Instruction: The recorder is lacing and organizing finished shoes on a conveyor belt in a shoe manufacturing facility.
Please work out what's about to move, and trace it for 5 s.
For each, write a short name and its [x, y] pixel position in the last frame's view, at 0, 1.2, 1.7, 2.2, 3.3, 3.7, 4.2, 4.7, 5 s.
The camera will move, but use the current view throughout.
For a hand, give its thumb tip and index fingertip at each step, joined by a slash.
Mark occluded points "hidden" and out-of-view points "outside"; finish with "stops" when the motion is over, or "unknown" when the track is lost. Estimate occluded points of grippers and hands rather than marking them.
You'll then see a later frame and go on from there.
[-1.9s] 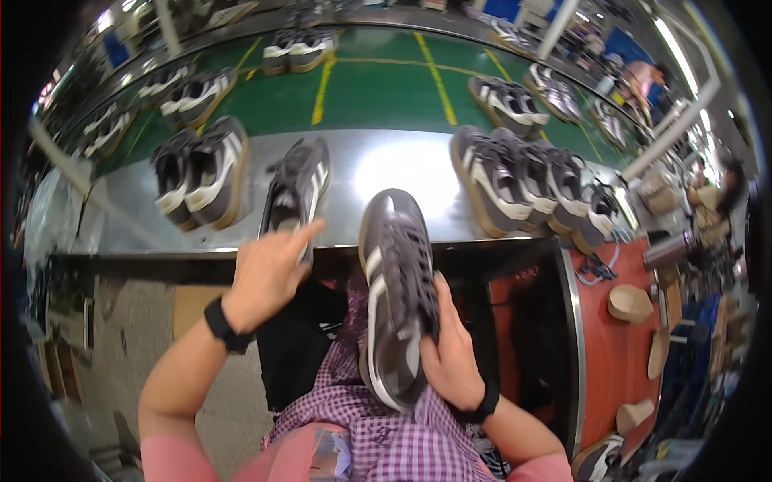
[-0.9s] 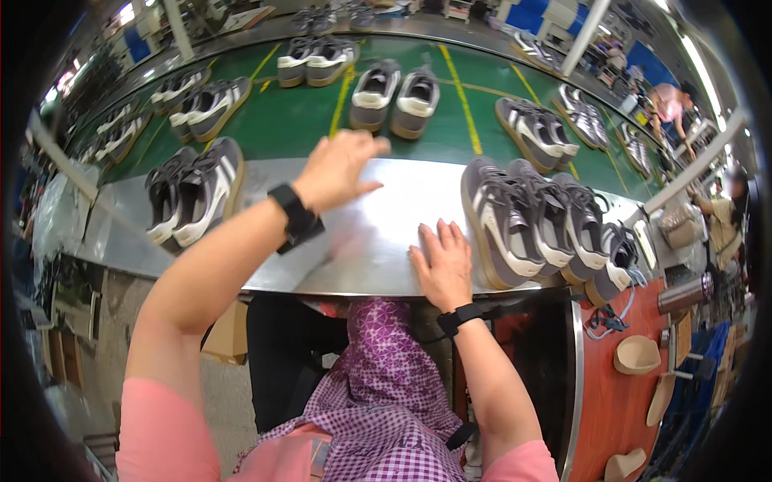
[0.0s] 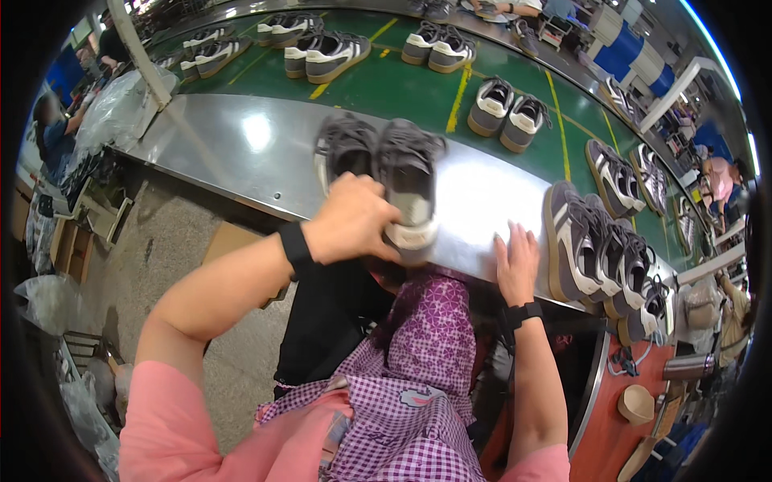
grey sneaker with white stripes: [346, 163] [408, 351] [407, 352] [409, 333] stops
grey sneaker with white stripes: [409, 187] [499, 244] stops
left hand: [393, 259]/[388, 224] [361, 393]/[380, 332] [383, 394]/[399, 386] [393, 365]/[401, 338] [391, 340]/[394, 328] [391, 355]/[392, 340] [369, 354]/[374, 339] [378, 389]/[387, 353] [377, 392]/[390, 373]
right hand: [499, 244]/[508, 224] [422, 395]/[441, 339] [440, 364]/[446, 334] [462, 353]/[459, 341] [446, 344]/[441, 327] [419, 361]/[428, 343] [436, 353]/[441, 362] [432, 364]/[441, 354] [434, 355]/[438, 345]

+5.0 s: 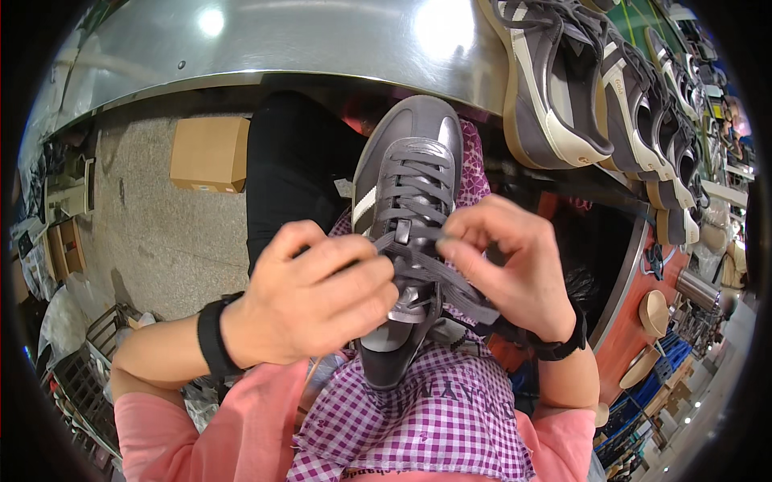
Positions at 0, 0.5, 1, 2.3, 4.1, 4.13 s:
left hand: [368, 312]/[383, 287] [396, 300]/[396, 252] [360, 258]/[333, 242] [400, 336]/[414, 321] [411, 290]/[427, 264] [406, 300]/[420, 277]
right hand: [448, 249]/[453, 233] [476, 274]/[466, 253] [430, 299]/[451, 271] [465, 285]/[446, 248] [519, 354]/[500, 340] [523, 356]/[505, 342]

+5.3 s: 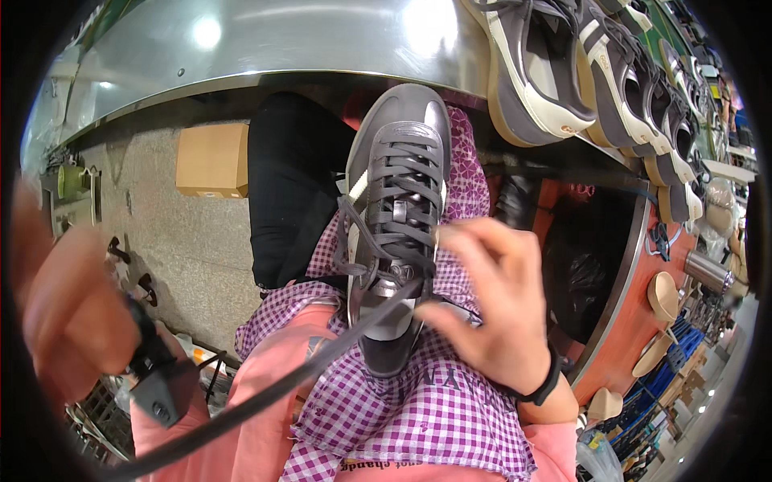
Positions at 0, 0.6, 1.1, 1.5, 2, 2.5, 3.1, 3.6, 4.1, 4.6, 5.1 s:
grey sneaker with white stripes: [396, 229] [394, 228] [390, 220] [396, 223] [400, 219] [395, 208] [380, 23] stops
grey sneaker with white stripes: [533, 65] [533, 65] [533, 65] [533, 65] [533, 65] [533, 65] [520, 39] [509, 16] [501, 16] [510, 19] [434, 196]
grey sneaker with white stripes: hidden hidden hidden hidden hidden outside outside outside outside [168, 11] [168, 11]
left hand: [343, 337]/[359, 312] [348, 274]/[357, 253] [449, 404]/[459, 371] [379, 365]/[367, 341] [354, 304]/[345, 287] [374, 284]/[346, 190] outside outside outside [189, 38]/outside [387, 235]/[395, 163]
right hand: [433, 301]/[444, 250] [399, 297]/[402, 274] [605, 331]/[622, 320] [451, 402]/[439, 353] [427, 292]/[454, 230] [414, 291]/[451, 200] [538, 67]/[551, 44] [533, 57]/[537, 33] [524, 50]/[527, 25] [529, 40]/[535, 17] [444, 250]/[483, 176]

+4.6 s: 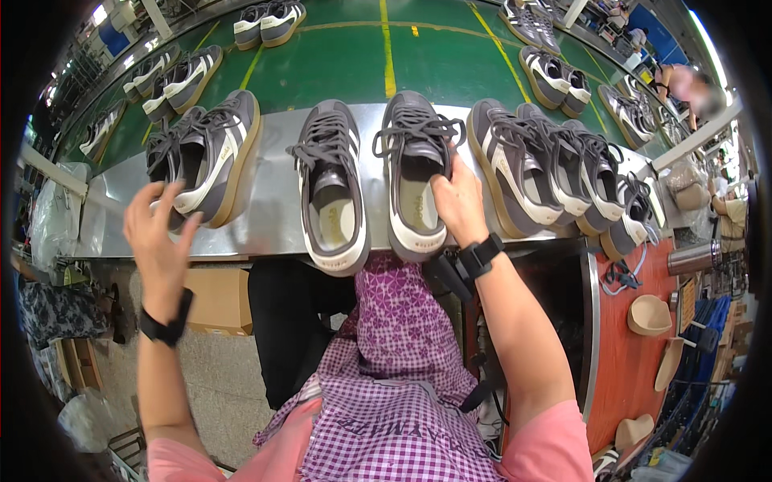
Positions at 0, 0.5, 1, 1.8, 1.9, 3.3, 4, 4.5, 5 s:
grey sneaker with white stripes: [416, 172] [386, 328] [372, 351] [363, 362] [364, 362] stops
left hand: [194, 226]/[182, 194] [363, 363]/[357, 312] [355, 398]/[345, 350] [349, 331]/[340, 318] [353, 332]/[342, 318] [346, 365]/[326, 363] [359, 419]/[348, 392] [337, 402]/[321, 398] [330, 373]/[330, 360]
right hand: [440, 178]/[444, 149] [408, 366]/[419, 309] [395, 397]/[398, 338] [387, 326]/[386, 318] [384, 326]/[385, 319] [396, 354]/[409, 355] [382, 361]/[386, 344] [423, 359]/[421, 382] [377, 395]/[378, 369]

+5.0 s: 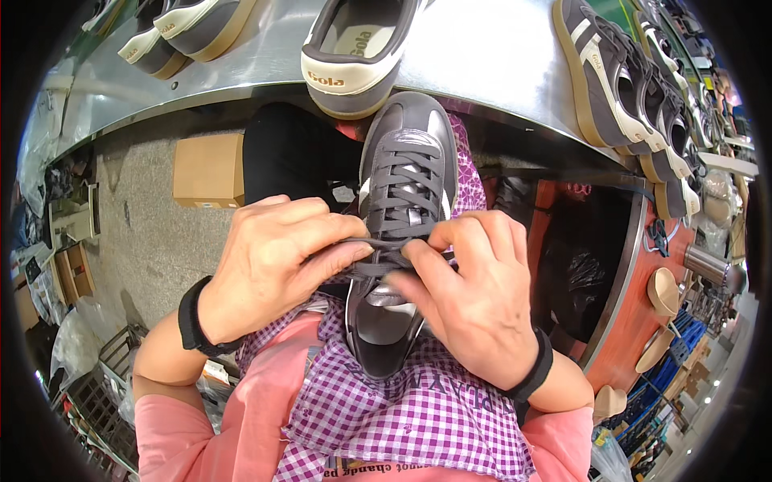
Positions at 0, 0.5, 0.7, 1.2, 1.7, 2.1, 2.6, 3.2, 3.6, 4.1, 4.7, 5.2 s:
grey sneaker with white stripes: [362, 42] [362, 42] [362, 42] [362, 42] [362, 42] [362, 42] [362, 42] [362, 42] [362, 42] [362, 42] [362, 42] outside
grey sneaker with white stripes: [401, 233] [399, 233] [400, 233] [401, 234] [398, 239] [400, 236] [399, 265] [418, 218] [571, 264] [506, 242] [454, 224] [419, 220]
left hand: [347, 252]/[350, 232] [364, 251]/[368, 262] [363, 254]/[361, 241] [364, 323]/[363, 297] [307, 397]/[316, 393] [367, 312]/[371, 282] [73, 292]/[88, 288] [353, 260]/[342, 251] [409, 317]/[439, 262] [425, 324]/[416, 324] [373, 284]/[371, 275] [355, 110]/[389, 49]
right hand: [408, 291]/[421, 254] [428, 305]/[444, 289] [494, 323]/[492, 310] [561, 313]/[531, 321] [470, 316]/[454, 317] [470, 288]/[464, 259] [437, 305]/[449, 279] [385, 297]/[395, 286] [693, 381]/[672, 379] [427, 346]/[418, 271] [397, 272]/[412, 246] [410, 276]/[451, 210]

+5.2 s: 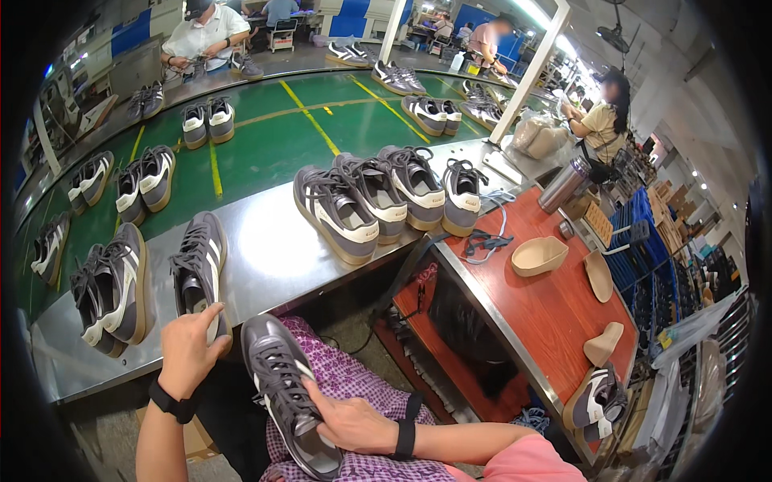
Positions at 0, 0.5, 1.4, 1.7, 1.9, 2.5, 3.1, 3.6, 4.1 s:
grey sneaker with white stripes: [200, 275] [187, 289] [253, 141] [253, 141] [253, 141] [253, 141] [253, 141] [253, 141] hidden
grey sneaker with white stripes: [289, 392] [244, 296] [288, 140] stops
grey sneaker with white stripes: [130, 190] [130, 190] [130, 190] [144, 177] [153, 168] [198, 250] [262, 376] [289, 406] [301, 406]
grey sneaker with white stripes: [157, 177] [157, 177] [157, 177] [170, 165] [177, 163] [247, 239] stops
left hand: [223, 351]/[216, 309] [246, 388]/[228, 338] [218, 171]/[208, 141] [160, 205]/[149, 185] [175, 195]/[160, 185] [190, 269]/[168, 237] [277, 412]/[224, 365] [294, 449]/[252, 405] [306, 468]/[289, 445]
right hand: [321, 426]/[307, 375] [245, 286]/[248, 264] [289, 260]/[286, 238] [277, 268]/[276, 245] [279, 264]/[279, 241] [277, 248]/[283, 225] [296, 407]/[285, 349] [324, 432]/[299, 385] [338, 438]/[336, 430]

